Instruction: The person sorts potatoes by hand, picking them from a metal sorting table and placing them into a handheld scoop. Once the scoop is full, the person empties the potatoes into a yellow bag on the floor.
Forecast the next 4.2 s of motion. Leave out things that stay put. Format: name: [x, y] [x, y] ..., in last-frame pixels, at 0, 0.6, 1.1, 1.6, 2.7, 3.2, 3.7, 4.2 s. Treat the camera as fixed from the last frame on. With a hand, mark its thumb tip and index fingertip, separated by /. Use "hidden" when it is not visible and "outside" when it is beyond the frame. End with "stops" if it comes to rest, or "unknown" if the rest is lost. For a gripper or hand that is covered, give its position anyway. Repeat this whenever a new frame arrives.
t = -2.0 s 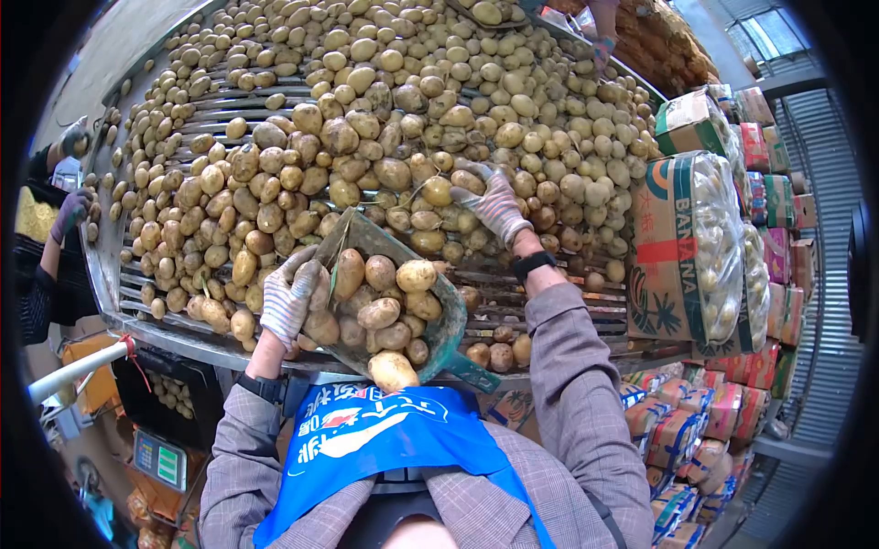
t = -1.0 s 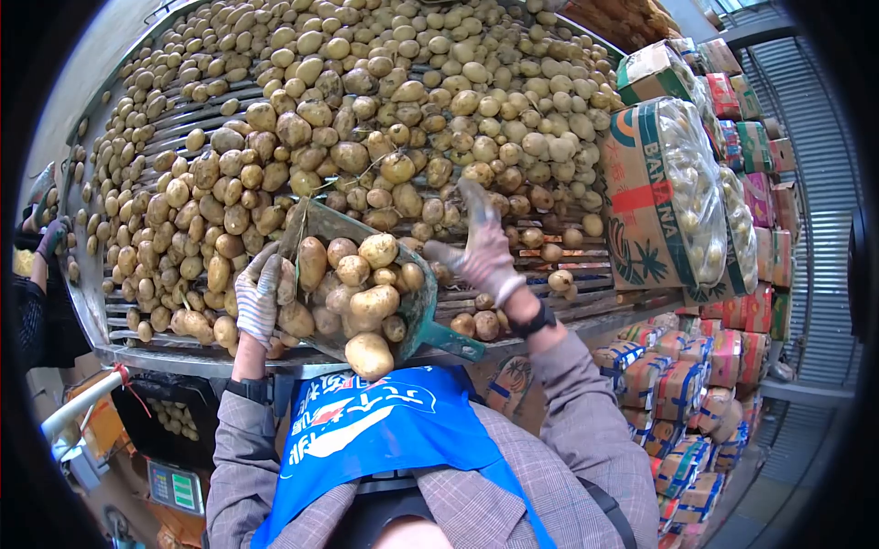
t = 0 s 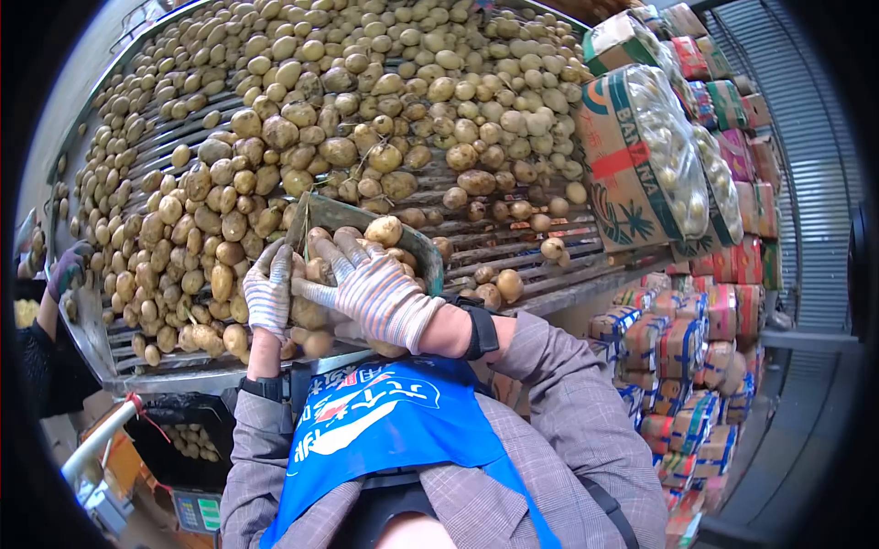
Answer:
green metal scoop: [363, 268] [359, 274] [363, 277] [361, 268] [354, 274] [347, 275] [318, 342] [345, 510]
large oval yellow potato: [477, 181] [471, 181] [453, 206] [377, 275] [378, 284] [379, 287] [346, 345] [352, 515]
round yellow potato: hidden hidden hidden hidden [406, 225] [370, 236] [313, 292] [316, 505]
left hand: [285, 248]/[286, 241] [280, 257]/[280, 248] [280, 261]/[277, 251] [277, 263]/[276, 251] [279, 267]/[274, 257] [278, 276]/[271, 266] [257, 371]/[245, 362] [351, 535]/[344, 528]
right hand: [339, 317]/[294, 280] [469, 219]/[464, 170] [433, 230]/[438, 189] [371, 340]/[347, 280] [396, 244]/[390, 206] [434, 281]/[423, 264] [411, 325]/[417, 325] [369, 490]/[370, 477]

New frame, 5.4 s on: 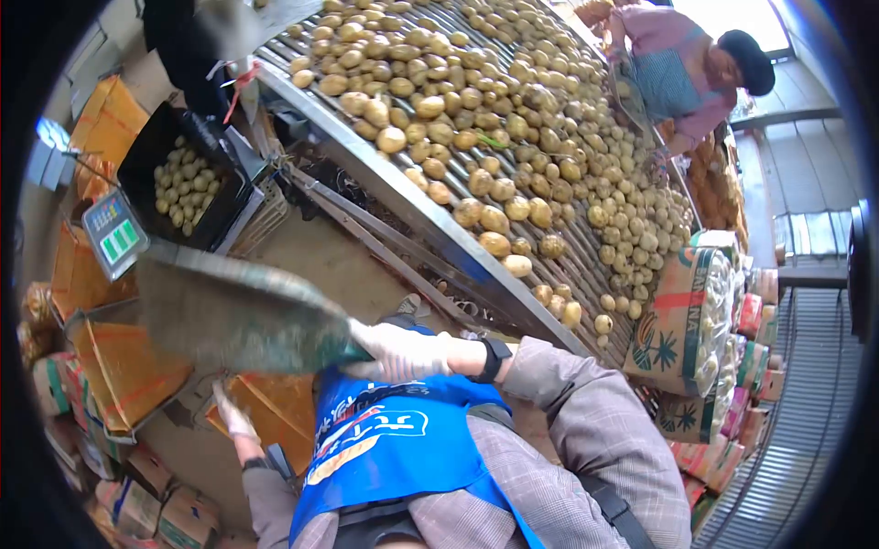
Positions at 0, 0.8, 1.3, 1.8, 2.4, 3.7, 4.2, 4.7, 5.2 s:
green metal scoop: [240, 316] [644, 322] [635, 331] [616, 295] [615, 281] [596, 266] [583, 265] stops
handful of small potatoes: hidden [628, 301] [632, 266] [606, 315] [606, 278] [609, 281] [589, 269] [588, 271] [595, 264]
oblong golden potato: hidden hidden hidden hidden hidden [573, 185] [546, 172] [568, 175] [574, 259]
left hand: [219, 385]/[221, 380] [597, 294]/[616, 286] [622, 278]/[628, 271] [553, 223]/[564, 222] [580, 257]/[603, 240] [597, 279]/[621, 266] [539, 196]/[558, 176] [571, 191]/[576, 172] [570, 196]/[594, 188]
right hand: [348, 371]/[321, 335] [617, 352]/[614, 363] [605, 369]/[599, 379] [608, 348]/[603, 357] [612, 334]/[607, 343] [604, 329]/[601, 341] [598, 325]/[599, 338] [593, 328]/[592, 345] [591, 325]/[592, 342]

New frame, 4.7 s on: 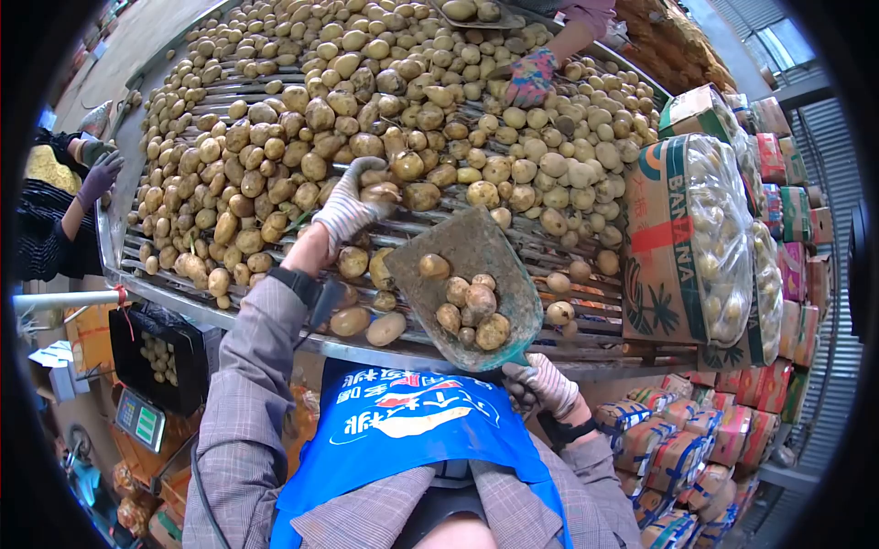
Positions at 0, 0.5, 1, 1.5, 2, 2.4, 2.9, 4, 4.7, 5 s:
green metal scoop: [467, 288] [458, 283] [463, 282] [442, 269] [441, 261] [442, 256] [455, 256] [464, 279] [452, 279] [448, 280]
handful of small potatoes: [470, 298] [475, 283] [478, 280] hidden hidden hidden hidden hidden hidden hidden
oblong golden potato: [380, 195] [441, 295] [444, 293] [428, 284] [412, 275] [409, 262] hidden hidden hidden hidden
handful of brown potatoes: [422, 195] [422, 195] [433, 190] [441, 247] [450, 244] [447, 239] hidden hidden hidden hidden
handful of yellowish potatoes: hidden hidden hidden hidden hidden hidden [389, 158] [389, 158] [406, 180] [419, 180]
left hand: [399, 208]/[397, 177] [419, 201]/[445, 168] [420, 199]/[439, 177] [428, 280]/[458, 227] [407, 178]/[438, 166] [433, 187]/[443, 165] [445, 251]/[478, 203] [443, 269]/[451, 229] [386, 198]/[419, 168] [411, 197]/[426, 172]
right hand: [506, 365]/[516, 383] [498, 366]/[509, 383] [493, 366]/[502, 386] [467, 354]/[473, 367] [466, 351]/[466, 366] [465, 340]/[472, 357] [476, 343]/[481, 357] [484, 360]/[489, 376] [468, 358]/[477, 374] [466, 359]/[474, 375]

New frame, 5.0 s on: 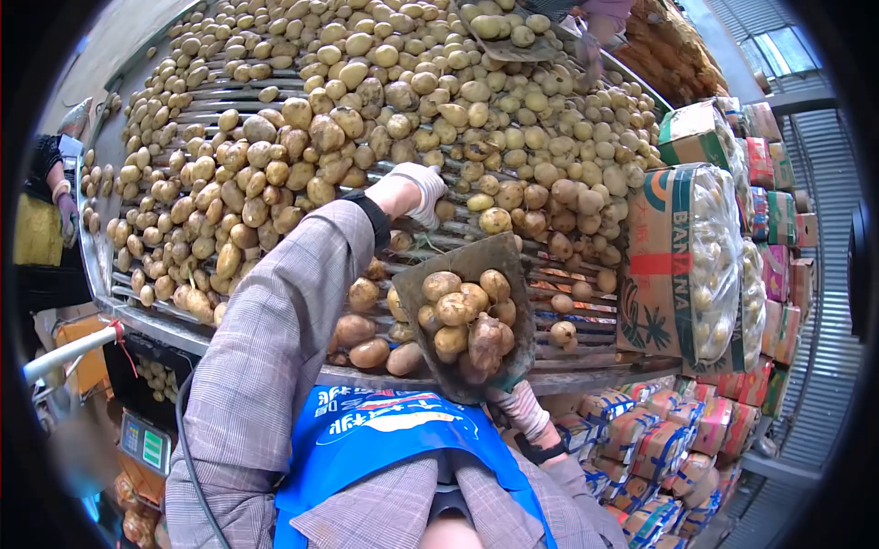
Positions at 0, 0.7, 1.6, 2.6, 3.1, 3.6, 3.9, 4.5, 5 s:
green metal scoop: [467, 313] [496, 308] [316, 446] [288, 531] [490, 289] [422, 255] [374, 240] [356, 233] [358, 235]
handful of yellowish potatoes: [433, 206] [441, 206] [305, 517] hidden hidden hidden hidden hidden hidden
left hand: [426, 225]/[439, 196] [458, 209]/[448, 196] [298, 515]/[304, 508] [311, 525]/[318, 511] [294, 406]/[253, 385] [288, 265]/[257, 198] [302, 240]/[286, 185] [289, 176]/[263, 141] [312, 198]/[292, 173]
right hand: [486, 388]/[492, 401] [518, 379]/[522, 392] [388, 463]/[387, 452] [328, 530]/[327, 515] [536, 358]/[539, 359] [502, 295]/[494, 299] [441, 268]/[437, 283] [405, 270]/[418, 293] [400, 273]/[419, 291]

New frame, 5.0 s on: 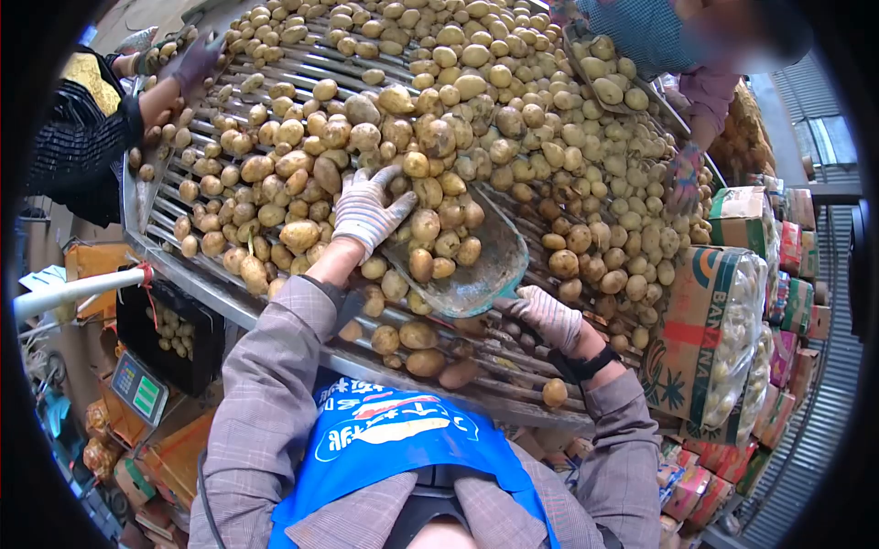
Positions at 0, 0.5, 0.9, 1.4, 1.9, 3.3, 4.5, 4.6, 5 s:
green metal scoop: [460, 253] [464, 255] [467, 266] [480, 280] [499, 295] [496, 350] [287, 513] [295, 506] [571, 352]
left hand: [412, 200]/[395, 168] [454, 241]/[449, 214] [410, 201]/[413, 163] [392, 201]/[410, 169] [477, 295]/[516, 261] [472, 397]/[471, 366] [277, 492]/[284, 481] [254, 479]/[252, 473] [372, 363]/[335, 327]
right hand: [495, 299]/[505, 319] [498, 320]/[504, 336] [495, 346]/[500, 361] [504, 364]/[509, 381] [514, 383]/[515, 390] [536, 420]/[531, 416] [342, 517]/[341, 505] [368, 527]/[363, 509] [567, 427]/[566, 426]

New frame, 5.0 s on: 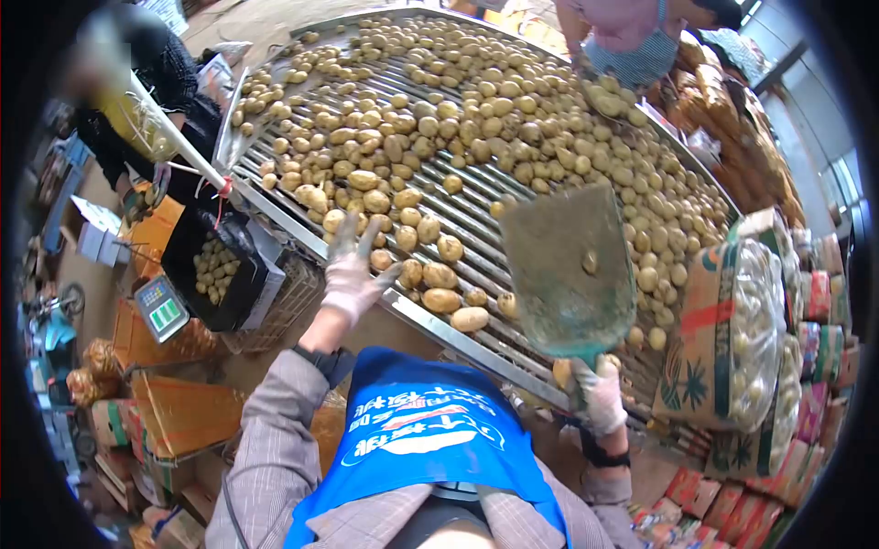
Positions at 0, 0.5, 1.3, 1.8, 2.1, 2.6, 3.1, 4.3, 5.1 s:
green metal scoop: [569, 270] [527, 221] [440, 185] [437, 184] [433, 185] [436, 188] [471, 209] [271, 463] [259, 364]
left hand: [394, 270]/[374, 219] [421, 223]/[424, 211] [389, 166]/[391, 129] [420, 183]/[426, 162] [397, 152]/[385, 127] [414, 139]/[401, 135] [445, 135]/[456, 138] [288, 493]/[297, 484] [235, 412]/[231, 401]
right hand: [571, 358]/[571, 365] [552, 294]/[555, 299] [485, 211]/[489, 223] [466, 210]/[474, 231] [463, 211]/[468, 233] [463, 225]/[468, 244] [502, 281]/[501, 296] [296, 482]/[293, 481] [327, 397]/[331, 389]

